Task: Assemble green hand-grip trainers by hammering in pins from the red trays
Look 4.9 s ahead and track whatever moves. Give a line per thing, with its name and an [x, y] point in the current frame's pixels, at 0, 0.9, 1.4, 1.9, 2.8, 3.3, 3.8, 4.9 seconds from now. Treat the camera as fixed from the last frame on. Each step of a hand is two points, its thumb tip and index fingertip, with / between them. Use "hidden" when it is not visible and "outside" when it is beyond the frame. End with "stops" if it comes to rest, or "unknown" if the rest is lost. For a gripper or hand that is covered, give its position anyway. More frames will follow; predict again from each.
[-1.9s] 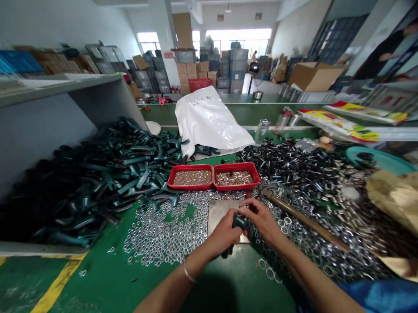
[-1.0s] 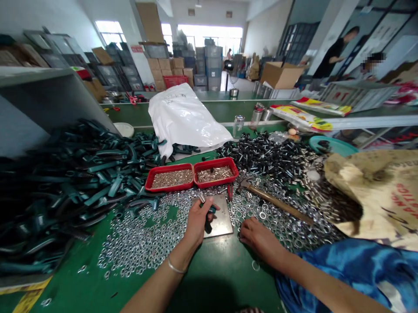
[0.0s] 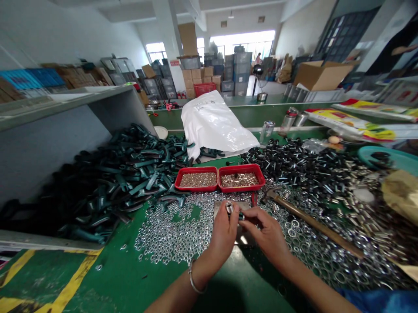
green grip handle with metal spring: [237, 218] [231, 223] [234, 223] [236, 227] [235, 218] [233, 217] [232, 225] [231, 220]
adjusting screw with black knob: hidden [331, 198] [253, 218] [247, 221] [245, 222] hidden hidden hidden
left hand: [237, 207]/[239, 207] [236, 205]/[236, 211] [234, 205]/[234, 212] [235, 206]/[238, 212] [233, 204]/[233, 210] [229, 207]/[226, 212] [230, 212]/[229, 217] [229, 208]/[231, 208]
right hand: [243, 220]/[244, 218] [333, 202]/[331, 200] [259, 223]/[256, 217] [253, 223]/[251, 216] [242, 229]/[243, 219] [234, 217]/[237, 219] [233, 223]/[233, 231] [234, 223]/[237, 230]

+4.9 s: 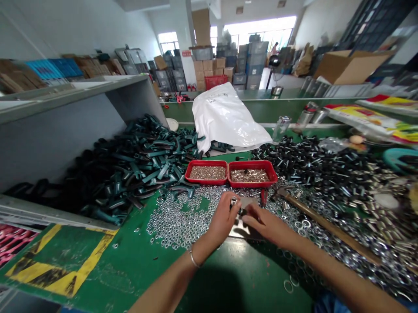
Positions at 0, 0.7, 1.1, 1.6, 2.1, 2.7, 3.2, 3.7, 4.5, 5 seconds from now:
green grip handle with metal spring: [240, 214] [246, 217] [247, 223] [238, 214] [238, 214] [238, 213] [241, 216] [240, 216] [251, 221] [253, 225]
claw hammer with wooden handle: [321, 223] [321, 223] [321, 223] [321, 223] [312, 217] [324, 229] [300, 229] [286, 227] [280, 201] [285, 207]
left hand: [240, 202]/[241, 202] [243, 204]/[244, 205] [252, 211]/[250, 211] [253, 178]/[253, 180] unknown
right hand: [245, 216]/[247, 224] [251, 223]/[251, 219] [256, 227]/[258, 232] [298, 230]/[293, 231] [323, 221]/[315, 215] [300, 211]/[305, 220] [284, 226]/[285, 233] [271, 219]/[271, 229] [260, 210]/[253, 211] unknown

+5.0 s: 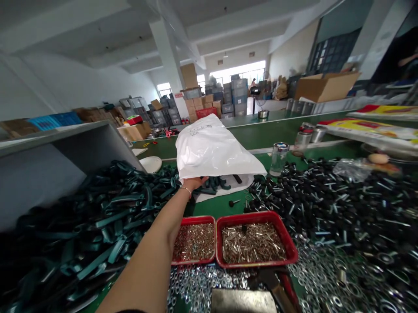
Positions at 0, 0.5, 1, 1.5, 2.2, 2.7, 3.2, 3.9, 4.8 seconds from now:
green grip handle with curved hook: hidden [197, 191] outside outside outside outside outside outside outside
left hand: [208, 175]/[205, 170] [203, 197]/[202, 194] outside outside unknown

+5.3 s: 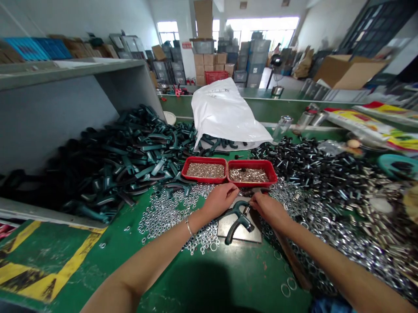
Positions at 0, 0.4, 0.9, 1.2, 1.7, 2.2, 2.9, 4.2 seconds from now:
green grip handle with curved hook: [230, 211] [235, 210] [241, 208] [239, 205] [239, 207] [244, 205] hidden [249, 228]
claw hammer with wooden handle: [285, 245] [285, 245] [288, 247] [288, 238] [300, 237] [309, 253] [301, 252] [316, 216]
red-handled awl: [272, 199] [272, 199] [272, 199] [272, 199] [272, 199] [272, 199] [272, 199] [261, 200]
left hand: [239, 191]/[239, 194] [241, 202]/[240, 203] [242, 208]/[244, 207] [241, 208]/[239, 211] [242, 210]/[240, 213] [247, 217]/[244, 216] [244, 222]/[236, 194] [239, 219]/[235, 211]
right hand: [252, 202]/[253, 205] [250, 201]/[247, 198] [259, 208]/[259, 205] [266, 210]/[268, 207] [277, 222]/[266, 206] [285, 221]/[278, 205] [271, 230]/[259, 211] [260, 197]/[260, 199]

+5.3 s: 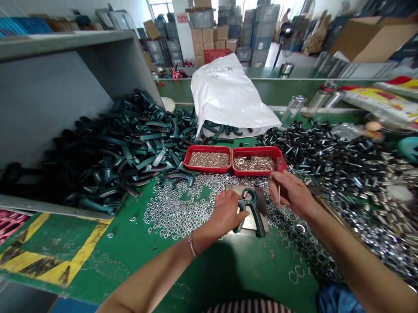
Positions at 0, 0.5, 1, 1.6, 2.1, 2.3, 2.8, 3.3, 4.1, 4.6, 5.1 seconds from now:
claw hammer with wooden handle: [346, 227] [346, 227] [346, 227] [346, 227] [346, 227] [346, 227] [346, 227] [362, 226] [312, 230] [313, 243] [314, 240]
red-handled awl: [279, 177] [281, 203] stops
left hand: [248, 213]/[243, 201] [202, 158]/[203, 159] [203, 155]/[205, 156] [247, 202]/[245, 203] [251, 204]/[249, 203] [249, 202]/[246, 203] [245, 208]/[251, 203] [208, 160]/[208, 162] [232, 172]/[233, 173] [252, 186]/[251, 187] [252, 186]/[251, 190]
right hand: [275, 178]/[270, 189] [241, 164]/[240, 168] [218, 158]/[219, 158] [229, 153]/[226, 153] [256, 204]/[256, 206] [253, 204]/[252, 205] [256, 211]/[248, 206] [336, 214]/[350, 222] [276, 213]/[277, 218] [287, 216]/[284, 225] [288, 215]/[285, 224]

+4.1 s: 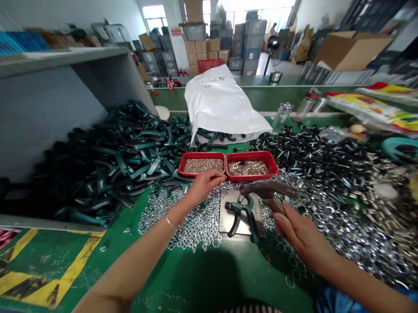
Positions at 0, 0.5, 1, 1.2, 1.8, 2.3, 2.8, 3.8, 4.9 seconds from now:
green grip handle with metal spring: [236, 217] [236, 217] [236, 217] [236, 217] [236, 217] [237, 218] [238, 221] [112, 269] hidden
green grip handle with curved hook: [251, 219] [251, 219] [251, 219] [251, 219] [251, 219] [252, 220] [254, 222] [124, 264] hidden
claw hammer with wooden handle: [297, 231] [298, 245] [297, 243] [296, 245] [301, 246] [287, 204] [290, 214] hidden [296, 243]
left hand: [225, 178]/[226, 179] [245, 191]/[244, 193] [246, 191]/[245, 195] [244, 194]/[244, 196] [246, 199]/[246, 191] [246, 212]/[239, 203] [246, 214]/[235, 203] [127, 276]/[121, 259] [177, 185]/[183, 181]
right hand: [267, 217]/[269, 222] [279, 219]/[278, 229] [280, 218]/[279, 227] [281, 219]/[281, 228] [283, 220]/[283, 230] [265, 196]/[267, 202] [265, 202]/[268, 206] unknown

